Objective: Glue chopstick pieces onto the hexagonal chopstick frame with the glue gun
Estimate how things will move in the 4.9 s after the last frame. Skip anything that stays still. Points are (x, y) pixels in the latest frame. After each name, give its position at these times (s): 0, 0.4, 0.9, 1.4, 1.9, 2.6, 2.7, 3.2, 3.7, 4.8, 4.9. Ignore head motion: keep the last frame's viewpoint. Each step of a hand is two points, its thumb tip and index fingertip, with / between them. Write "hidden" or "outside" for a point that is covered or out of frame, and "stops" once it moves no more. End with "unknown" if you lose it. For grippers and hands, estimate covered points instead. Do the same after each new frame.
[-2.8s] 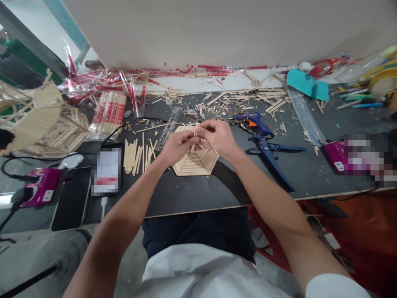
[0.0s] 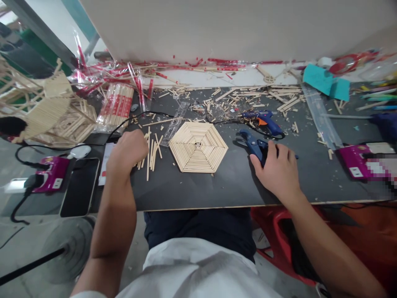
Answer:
long wooden chopstick: (149, 142) (149, 142) (143, 129) (212, 95) (217, 90) (209, 96) (206, 97) (206, 102) (206, 99) stops
short chopstick piece: hidden hidden (139, 136) (167, 123) (196, 108) (194, 114) (195, 115) (198, 118) stops
left hand: (145, 141)/(144, 146) (151, 147)/(142, 145) (146, 140)/(137, 147) unknown
right hand: (254, 156)/(270, 140) (254, 156)/(269, 140) (257, 156)/(273, 141) (203, 100)/(198, 96) (209, 98)/(204, 105) (202, 115)/(200, 119) (200, 116)/(198, 120) (199, 116)/(196, 120) (198, 116)/(197, 120) stops

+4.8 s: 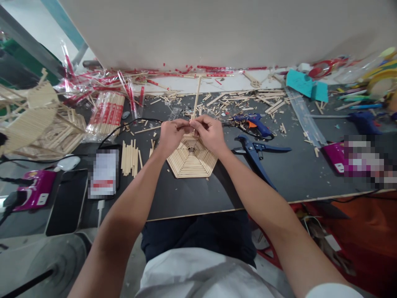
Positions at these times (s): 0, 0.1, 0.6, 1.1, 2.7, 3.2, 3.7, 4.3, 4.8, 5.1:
blue cutting pliers: (254, 152) (254, 152) (254, 152) (254, 152) (254, 152) (254, 152) (254, 152) (256, 155) (224, 146) (221, 144)
long wooden chopstick: (195, 104) (195, 104) (194, 105) (194, 105) (191, 120) (191, 123) (192, 124) (193, 129) (194, 133) (193, 132)
short chopstick piece: (192, 125) (192, 125) (191, 125) (191, 126) (186, 135) (184, 144) (184, 145) (185, 148) stops
left hand: (186, 129)/(194, 129) (185, 129)/(194, 128) (187, 129)/(194, 129) (186, 129)/(193, 129) (194, 131)/(191, 135) (192, 139)/(188, 143) (190, 140)/(188, 143) (193, 144)/(189, 147) (197, 146)/(194, 148) (194, 146)/(192, 149)
right hand: (190, 120)/(191, 128) (190, 120)/(192, 128) (189, 121)/(191, 126) (189, 122)/(192, 127) (196, 124)/(197, 120) unknown

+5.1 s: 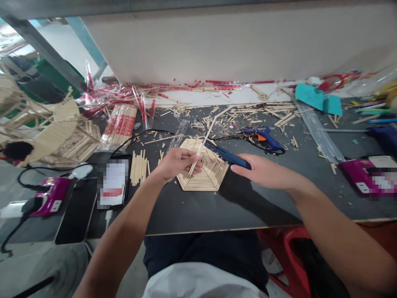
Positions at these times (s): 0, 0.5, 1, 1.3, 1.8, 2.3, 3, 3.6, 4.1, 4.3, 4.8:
blue cutting pliers: (231, 158) (226, 159) (224, 159) (220, 157) (222, 161) (226, 174) (272, 166) (282, 171) stops
long wooden chopstick: (202, 145) (208, 149) (208, 149) (207, 151) (210, 156) (213, 169) hidden hidden hidden hidden hidden
short chopstick piece: (195, 162) (199, 165) (199, 165) (198, 167) (201, 173) (204, 186) (160, 157) hidden hidden hidden hidden
left hand: (203, 159)/(200, 162) (205, 163)/(205, 167) (206, 163)/(204, 168) (206, 165)/(204, 168) (211, 171)/(206, 174) (215, 187)/(205, 188) (161, 158)/(157, 166) (155, 159)/(154, 163) (157, 172)/(153, 178) (152, 167)/(148, 176) (203, 150)/(196, 158)
right hand: (229, 165)/(234, 170) (226, 167)/(231, 172) (219, 163)/(236, 173) (222, 159)/(238, 174) (225, 165)/(238, 178) (231, 178)/(243, 188) (272, 174)/(289, 165) (243, 154)/(239, 150) (213, 130)/(210, 133) (213, 126)/(208, 129) (206, 149)/(211, 145)

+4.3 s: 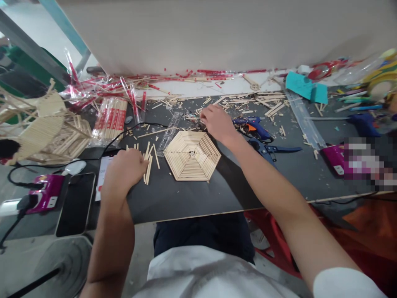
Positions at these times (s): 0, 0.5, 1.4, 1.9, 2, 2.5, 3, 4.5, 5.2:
short chopstick piece: hidden (191, 137) (197, 140) (197, 138) (193, 136) (196, 144) (194, 143) (199, 145) (198, 143)
short chopstick piece: hidden (195, 133) (201, 140) (200, 139) (196, 137) (200, 144) stops
left hand: (146, 160)/(142, 169) (195, 142)/(189, 149) (196, 143)/(196, 149) (201, 144)/(199, 144) (201, 142)/(197, 142) (202, 146)/(197, 138) (202, 145)/(195, 138) (202, 160)/(200, 127) (205, 162)/(199, 124)
right hand: (205, 118)/(200, 121) (197, 140)/(203, 137) (195, 141)/(199, 141) (199, 136)/(205, 139) (208, 130)/(213, 134) (201, 153)/(199, 128) (199, 165)/(195, 129) (198, 163)/(197, 128) (201, 159)/(200, 136)

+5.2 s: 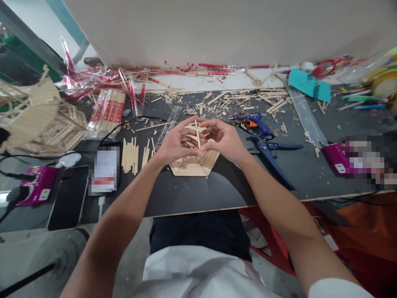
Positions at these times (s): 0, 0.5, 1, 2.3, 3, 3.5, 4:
blue and orange glue gun: (256, 123) (253, 120) (255, 113) (221, 120) (220, 121) (222, 119) (224, 117)
short chopstick piece: (197, 137) (190, 129) (188, 128) (195, 132) (195, 133) (197, 135) (198, 137)
short chopstick piece: (199, 137) (234, 143) stops
left hand: (203, 157)/(199, 118) (199, 145)/(185, 114) (195, 144)/(182, 113) (201, 148)/(189, 116) (202, 150)/(191, 118) (201, 151)/(194, 119) (201, 155)/(195, 119)
right hand: (200, 153)/(199, 130) (242, 122)/(256, 114) (250, 124)/(262, 116) (221, 130)/(228, 129) (221, 130)/(227, 129) (220, 128)/(226, 126) (221, 125)/(225, 124)

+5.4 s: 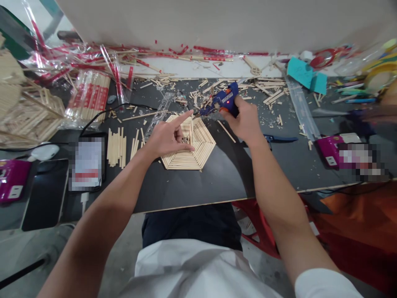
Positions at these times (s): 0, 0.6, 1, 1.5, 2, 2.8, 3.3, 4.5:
blue and orange glue gun: (223, 100) (235, 102) stops
short chopstick piece: (192, 131) (187, 125) (187, 125) (188, 127) (188, 128) (191, 132) (190, 132) (190, 128)
short chopstick piece: (226, 132) (226, 132) (226, 132) (217, 136) (215, 130) (190, 131) (188, 132) (192, 126)
left hand: (196, 151)/(192, 112) (195, 146)/(188, 105) (193, 145)/(186, 104) (193, 147)/(188, 109) (194, 147)/(188, 109) (194, 150)/(192, 113) (193, 150)/(192, 114) (195, 151)/(192, 109)
right hand: (220, 110)/(223, 107) (234, 113)/(237, 104) (230, 147)/(217, 124) (219, 152)/(209, 124) (212, 148)/(206, 118) (192, 153)/(187, 113) (190, 151)/(186, 114) (191, 151)/(187, 110)

